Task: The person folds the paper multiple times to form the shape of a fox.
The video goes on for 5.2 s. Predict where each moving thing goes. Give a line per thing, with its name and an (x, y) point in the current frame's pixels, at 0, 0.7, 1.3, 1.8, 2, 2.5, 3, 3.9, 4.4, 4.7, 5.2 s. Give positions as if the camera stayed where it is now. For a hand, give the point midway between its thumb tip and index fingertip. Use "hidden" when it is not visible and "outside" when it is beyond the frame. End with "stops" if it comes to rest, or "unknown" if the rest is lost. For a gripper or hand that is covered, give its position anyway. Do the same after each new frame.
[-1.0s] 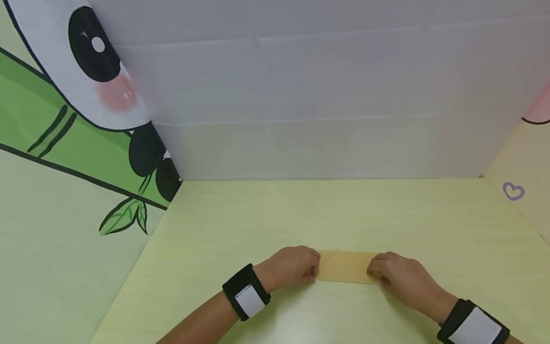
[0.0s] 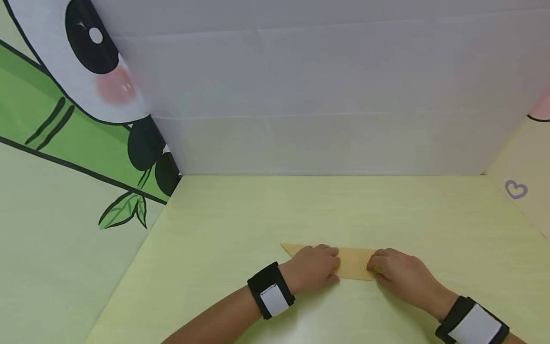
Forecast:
right hand: (363, 273) (380, 248) (380, 250) (380, 250) (380, 251) (372, 254) (361, 264) (354, 282) (346, 291) (344, 286) (341, 284)

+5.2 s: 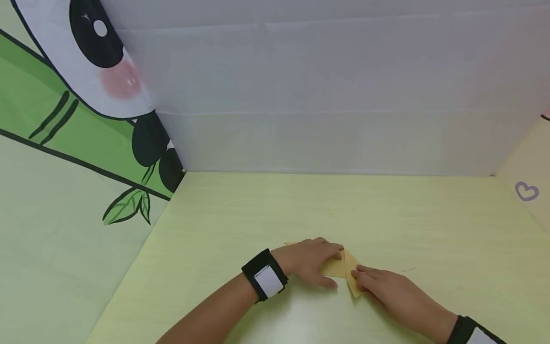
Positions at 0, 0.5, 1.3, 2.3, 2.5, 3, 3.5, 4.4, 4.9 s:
yellow-orange origami paper: (347, 266) (348, 266) (351, 269) (355, 275) (356, 275) (355, 276) stops
left hand: (330, 269) (335, 270) (336, 274) stops
right hand: (348, 283) (348, 284) (351, 306) (349, 333) (350, 339) (365, 316) (351, 256) (347, 259) (350, 261)

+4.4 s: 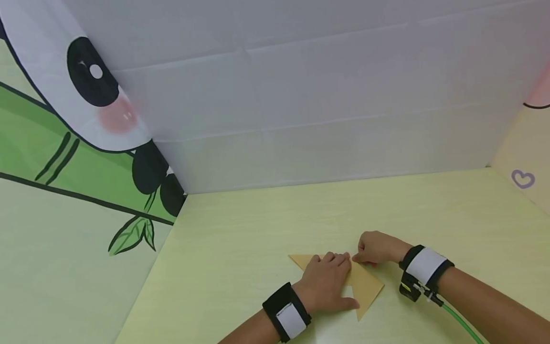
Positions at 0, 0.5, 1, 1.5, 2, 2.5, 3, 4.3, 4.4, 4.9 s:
yellow-orange origami paper: (361, 282) (361, 282) (361, 282) (361, 282) (360, 281) (362, 281) (362, 275) (342, 265) stops
left hand: (346, 282) (346, 281) (346, 281) (346, 280) (346, 281) (346, 279) (347, 277) (291, 260) stops
right hand: (352, 261) (355, 263) (360, 268) (366, 273) (378, 281) (387, 285) (365, 277) (351, 274) stops

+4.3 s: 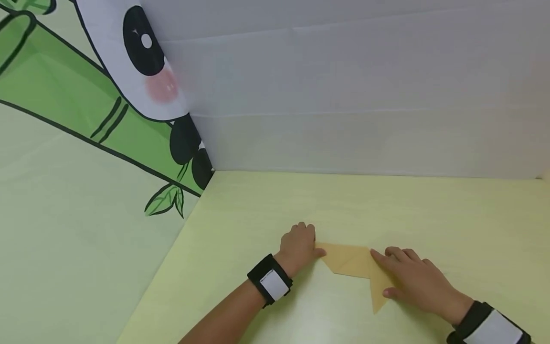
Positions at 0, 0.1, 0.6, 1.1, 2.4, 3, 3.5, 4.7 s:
yellow-orange origami paper: (361, 264) (361, 264) (360, 265) (360, 266) (373, 282) stops
left hand: (310, 250) (309, 250) (309, 249) (324, 255) (357, 298) (355, 304) (355, 303) (358, 310)
right hand: (369, 273) (367, 273) (365, 275) (364, 274) (363, 275) (364, 275) (364, 275) (367, 251)

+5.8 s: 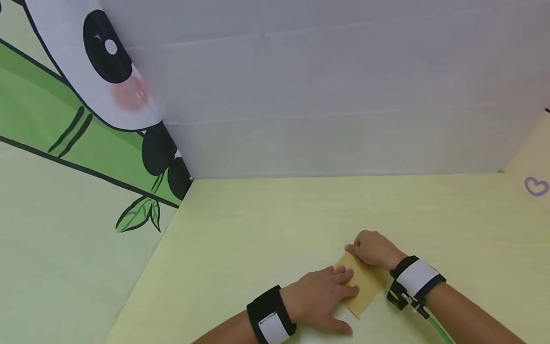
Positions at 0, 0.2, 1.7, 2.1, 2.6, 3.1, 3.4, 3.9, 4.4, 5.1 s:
left hand: (346, 311) (346, 311) (349, 310) (348, 313) (349, 314) (350, 315) (350, 314) (355, 313) (355, 313) (346, 292)

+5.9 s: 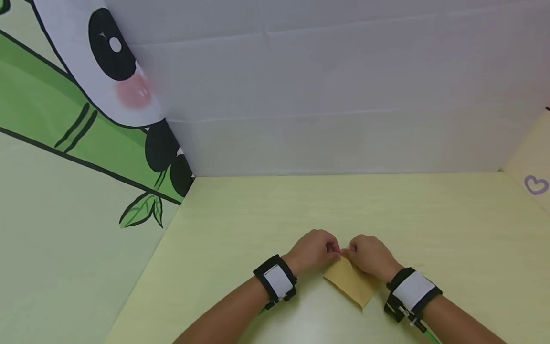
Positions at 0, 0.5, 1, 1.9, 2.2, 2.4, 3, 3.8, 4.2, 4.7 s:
left hand: (330, 257) (329, 259) (325, 264) (318, 272) (317, 273) (315, 275) (305, 278) (354, 305) (357, 323) (350, 339)

